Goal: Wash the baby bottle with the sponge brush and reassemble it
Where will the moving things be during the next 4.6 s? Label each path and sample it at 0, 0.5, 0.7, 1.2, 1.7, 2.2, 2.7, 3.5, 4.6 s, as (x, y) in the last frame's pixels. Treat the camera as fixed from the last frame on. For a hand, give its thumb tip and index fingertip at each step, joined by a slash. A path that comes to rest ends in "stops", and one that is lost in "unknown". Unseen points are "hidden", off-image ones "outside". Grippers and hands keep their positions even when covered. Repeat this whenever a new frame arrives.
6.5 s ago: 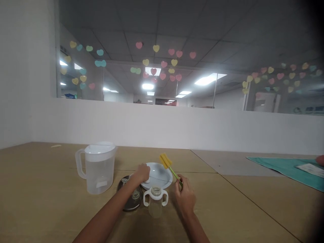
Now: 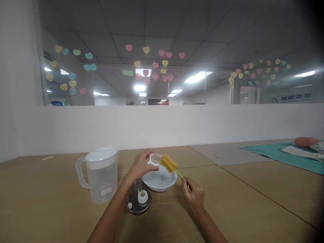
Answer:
yellow sponge brush with green handle: (176, 170) (174, 173) (175, 178) (190, 171) (181, 181) (181, 183) (189, 190) stops
clear baby bottle with white handles: (151, 162) (150, 163) (156, 169) (150, 164) (176, 201) (168, 201) stops
clear nipple with weighted straw: (129, 199) (129, 199) (129, 199) (129, 199) (129, 199) (129, 199) (129, 199) (129, 194) (165, 166)
left hand: (158, 168)/(156, 154) (152, 165)/(159, 160) (159, 171)/(167, 169) (154, 167)/(154, 155) (185, 204)/(181, 172) (151, 175)/(150, 178) (136, 191)/(136, 187) (132, 183)/(132, 176) (160, 164)/(161, 162)
right hand: (183, 179)/(181, 179) (181, 180)/(180, 176) (178, 182)/(177, 177) (192, 179)/(192, 182) (184, 185)/(183, 183) (179, 180)/(176, 181) (182, 179)/(179, 179) (184, 178)/(181, 178) (192, 173)/(193, 175)

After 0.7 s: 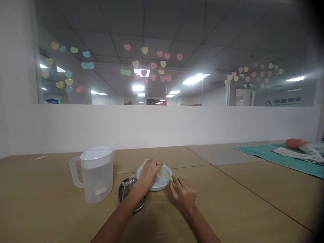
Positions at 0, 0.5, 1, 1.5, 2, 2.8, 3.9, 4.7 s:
yellow sponge brush with green handle: (166, 175) (182, 170) (174, 179) (173, 181) (179, 187) stops
clear baby bottle with white handles: (152, 169) (146, 164) (171, 200) (163, 200) stops
clear nipple with weighted straw: (124, 188) (124, 188) (124, 188) (124, 188) (123, 198) (122, 192) (156, 164) (158, 170)
thin wire straw brush: (160, 176) (160, 176) (160, 176) (160, 176) (160, 176) (163, 177) hidden (175, 177)
left hand: (155, 170)/(162, 168) (150, 166)/(150, 155) (179, 203)/(176, 172) (147, 175)/(145, 177) (132, 191)/(131, 187) (128, 183)/(128, 175) (156, 163)/(157, 161) (157, 169)/(160, 167)
right hand: (173, 181)/(172, 177) (187, 178)/(187, 182) (179, 185)/(179, 183) (174, 179)/(172, 181) (177, 178)/(175, 178) (179, 178)/(177, 178) (187, 172)/(188, 174) (191, 175)/(192, 177)

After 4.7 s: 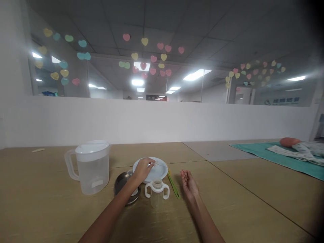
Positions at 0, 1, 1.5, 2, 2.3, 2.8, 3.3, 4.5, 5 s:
clear nipple with weighted straw: (151, 164) (154, 165) (155, 164) (155, 166) (162, 167) (157, 167) (161, 169) (157, 165) (159, 166)
left hand: (153, 164)/(156, 162) (156, 166)/(157, 164) (156, 165)/(157, 165) (159, 166)/(160, 166) (162, 166)/(164, 166) (156, 167)/(160, 166) (162, 169)/(165, 170) (161, 167)/(165, 169) (161, 166)/(165, 167)
right hand: (186, 169)/(187, 172) (176, 169)/(176, 168) (175, 170)/(176, 168) (174, 169)/(174, 168) (171, 170)/(170, 167) (175, 167)/(169, 174) (171, 168)/(167, 178) (170, 170)/(166, 181) (177, 167)/(170, 174)

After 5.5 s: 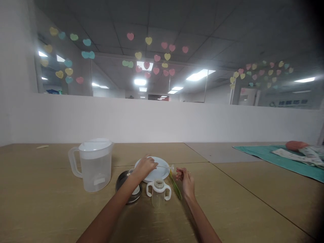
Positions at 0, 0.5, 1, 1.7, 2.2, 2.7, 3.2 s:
clear nipple with weighted straw: (163, 167) (163, 166) (162, 166) (161, 165) (158, 162) (152, 159) (153, 163)
left hand: (156, 167)/(158, 166) (156, 166)/(157, 166) (160, 167)/(160, 166) (157, 164)/(157, 164) (153, 158)/(154, 158) (145, 151)/(151, 146) (150, 161)/(154, 160)
right hand: (184, 166)/(177, 169) (183, 166)/(178, 169) (180, 166)/(177, 168) (181, 166)/(177, 163) (193, 169)/(189, 170) (195, 173)/(192, 173) (191, 173)/(189, 173)

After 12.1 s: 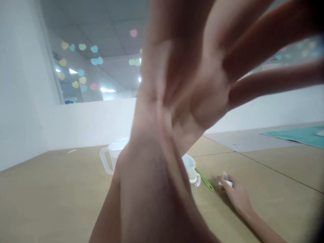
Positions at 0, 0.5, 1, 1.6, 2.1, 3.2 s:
clear baby bottle with white handles: (192, 180) (192, 180) (192, 180) (184, 185) stops
white screw collar ring: (227, 183) (220, 182) (222, 182) (188, 173) stops
clear nipple with weighted straw: (223, 176) (218, 175) (221, 175) (188, 167) stops
right hand: (218, 176)/(216, 178) (217, 177)/(217, 179) (216, 176)/(217, 178) (184, 171)/(187, 163) (190, 171)/(187, 166) (194, 173)/(192, 170)

